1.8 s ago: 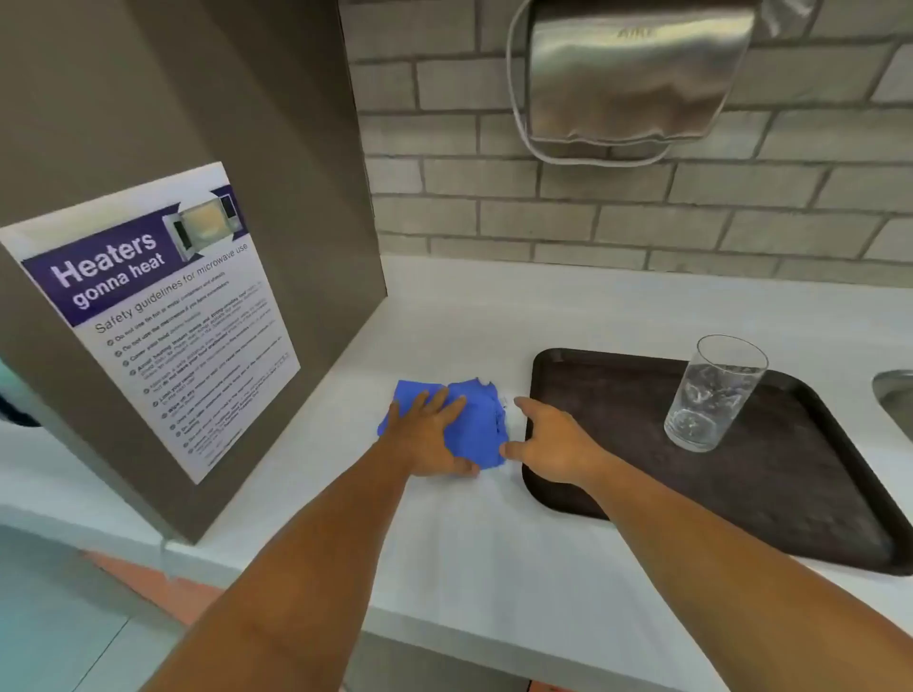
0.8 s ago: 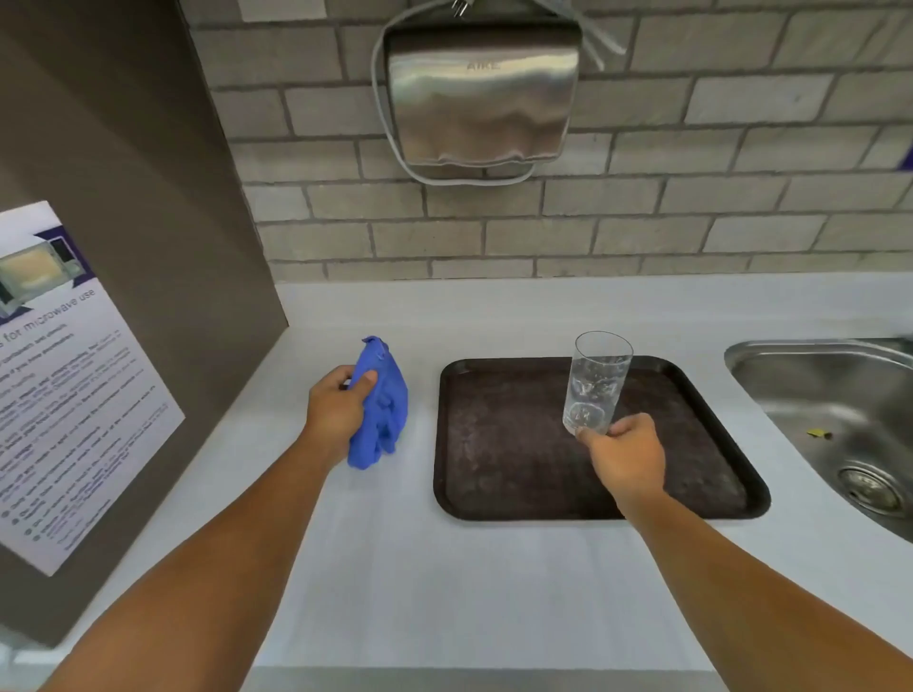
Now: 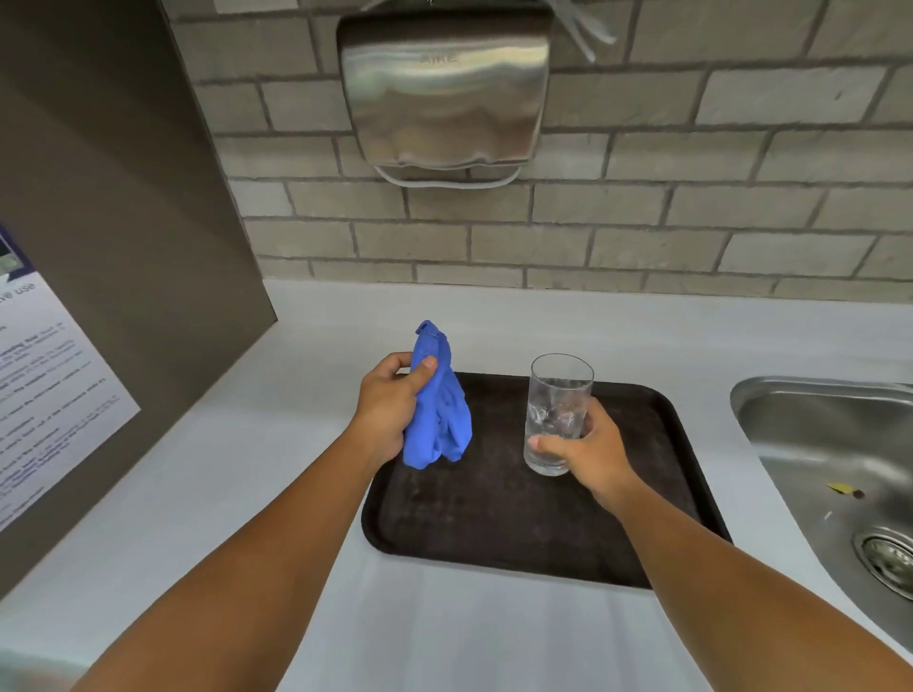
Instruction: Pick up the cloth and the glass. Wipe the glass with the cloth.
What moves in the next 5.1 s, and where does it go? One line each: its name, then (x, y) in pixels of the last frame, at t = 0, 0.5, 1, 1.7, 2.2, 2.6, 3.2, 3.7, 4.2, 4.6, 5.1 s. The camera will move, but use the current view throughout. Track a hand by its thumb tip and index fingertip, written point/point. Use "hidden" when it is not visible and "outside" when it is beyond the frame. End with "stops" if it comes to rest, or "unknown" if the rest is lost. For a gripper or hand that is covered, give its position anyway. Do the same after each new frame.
blue cloth: (437, 399) (478, 353) (475, 340) (465, 343) (445, 361) (436, 351) (422, 355) (427, 369) (434, 382) (439, 388) (458, 390)
clear drinking glass: (556, 415) (544, 355) (520, 333) (504, 334) (488, 346) (483, 340) (462, 332) (455, 341) (466, 357) (471, 364) (480, 348)
left hand: (436, 357)/(432, 365) (491, 315)/(486, 300) (488, 291)/(489, 288) (482, 277)/(463, 248) (441, 278)/(455, 329) (424, 262)/(437, 319) (405, 277)/(439, 318) (404, 288)/(420, 325) (425, 304)/(443, 334) (426, 313)/(444, 361) (454, 320)/(459, 328)
right hand: (530, 447)/(552, 408) (524, 361)/(532, 358) (506, 331)/(488, 331) (497, 303)/(465, 317) (516, 317)/(454, 328) (514, 311)/(445, 322) (487, 300)/(453, 330) (454, 326)/(442, 353) (466, 337)/(442, 351) (488, 344)/(466, 357) (467, 346)/(451, 357)

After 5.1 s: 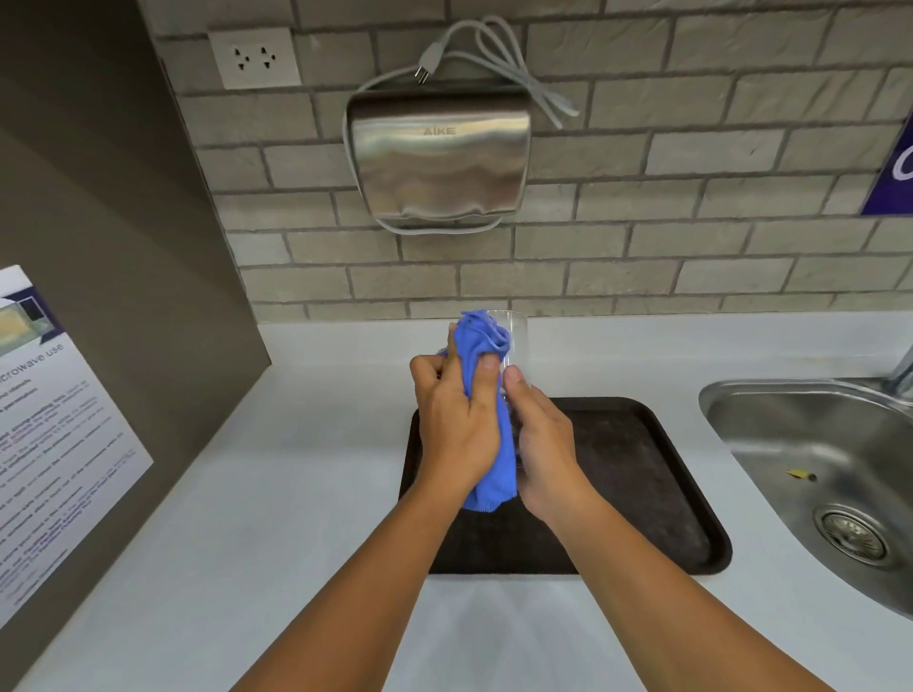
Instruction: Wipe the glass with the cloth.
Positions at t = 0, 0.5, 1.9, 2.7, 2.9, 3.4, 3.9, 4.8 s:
blue cloth: (492, 411) (482, 411) (470, 418) (465, 422) (490, 412) (480, 420) (464, 423) (457, 431)
clear drinking glass: (509, 374) (510, 390) (496, 399) (488, 398) (510, 384) (503, 395) (492, 401) (491, 405)
left hand: (486, 352)/(487, 358) (472, 350)/(478, 372) (452, 351)/(463, 385) (436, 360)/(450, 387) (470, 360)/(463, 344) (460, 358)/(470, 366) (436, 362)/(458, 397) (432, 366)/(462, 389)

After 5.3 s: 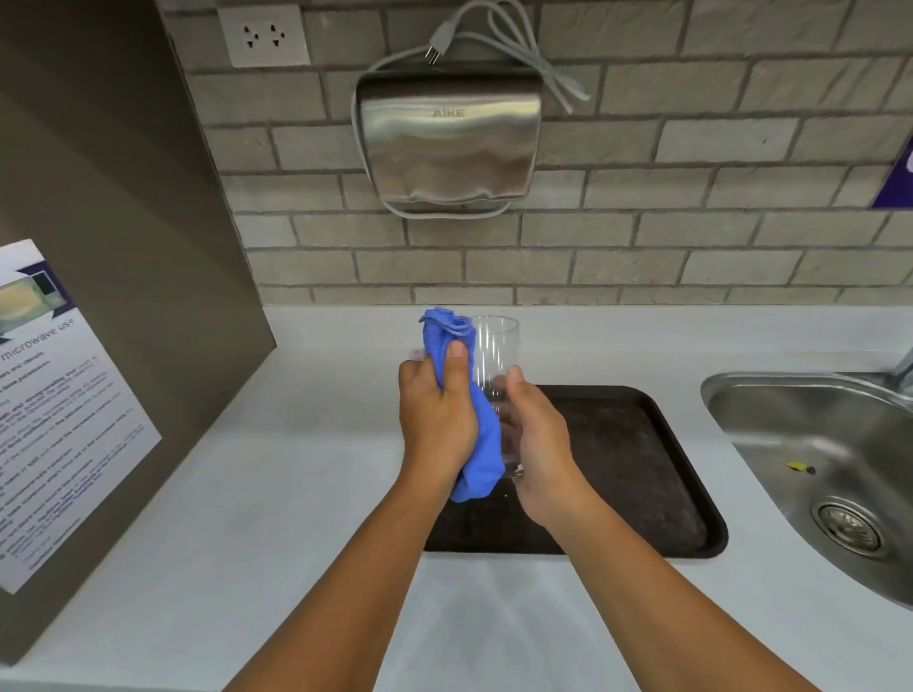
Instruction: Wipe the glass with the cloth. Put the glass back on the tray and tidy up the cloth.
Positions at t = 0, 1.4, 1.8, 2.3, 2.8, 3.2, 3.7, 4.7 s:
blue cloth: (475, 408) (489, 418) (469, 420) (475, 417) (466, 425) (460, 423) (436, 432) (397, 435)
clear drinking glass: (496, 388) (517, 387) (502, 405) (505, 401) (500, 412) (518, 414) (558, 420) (561, 419)
left hand: (449, 341)/(465, 369) (482, 359)/(485, 381) (451, 353)/(464, 396) (456, 345)/(462, 390) (451, 362)/(470, 388) (449, 371)/(461, 391) (420, 384)/(436, 396) (400, 386)/(411, 401)
right hand: (502, 369)/(478, 389) (485, 376)/(477, 389) (500, 376)/(474, 391) (494, 385)/(471, 394) (474, 403)/(472, 404) (501, 409)/(510, 398) (530, 428)/(562, 406) (434, 380)/(438, 420)

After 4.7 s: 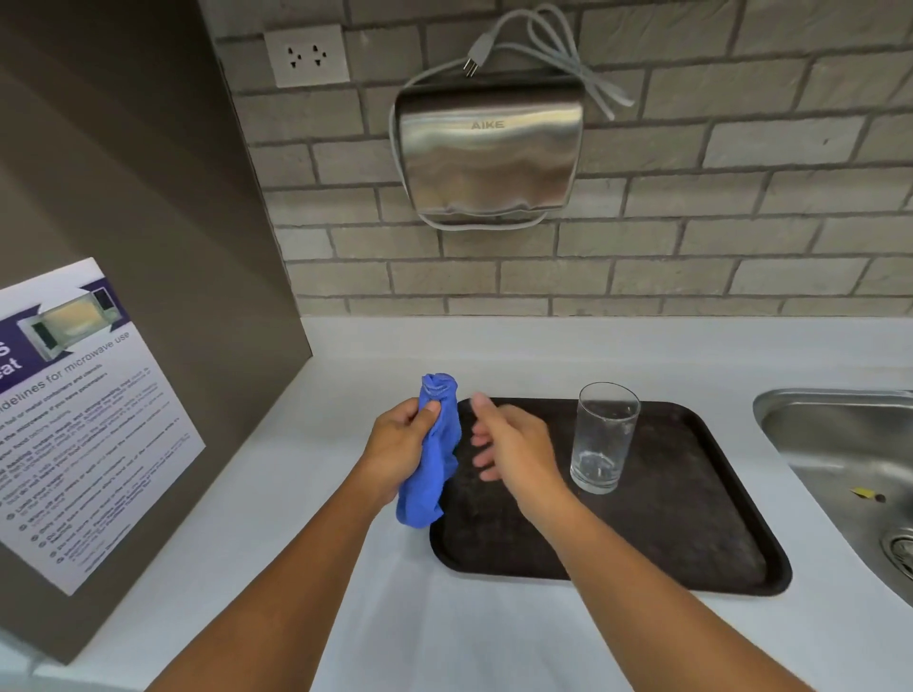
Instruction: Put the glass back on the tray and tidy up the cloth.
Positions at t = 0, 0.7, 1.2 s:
blue cloth: (432, 451) (355, 470) (344, 479)
left hand: (436, 401)/(446, 416) (314, 468)/(337, 485) (302, 471)/(301, 468)
right hand: (472, 397)/(475, 437) (376, 423)/(366, 418) (379, 450)/(383, 443)

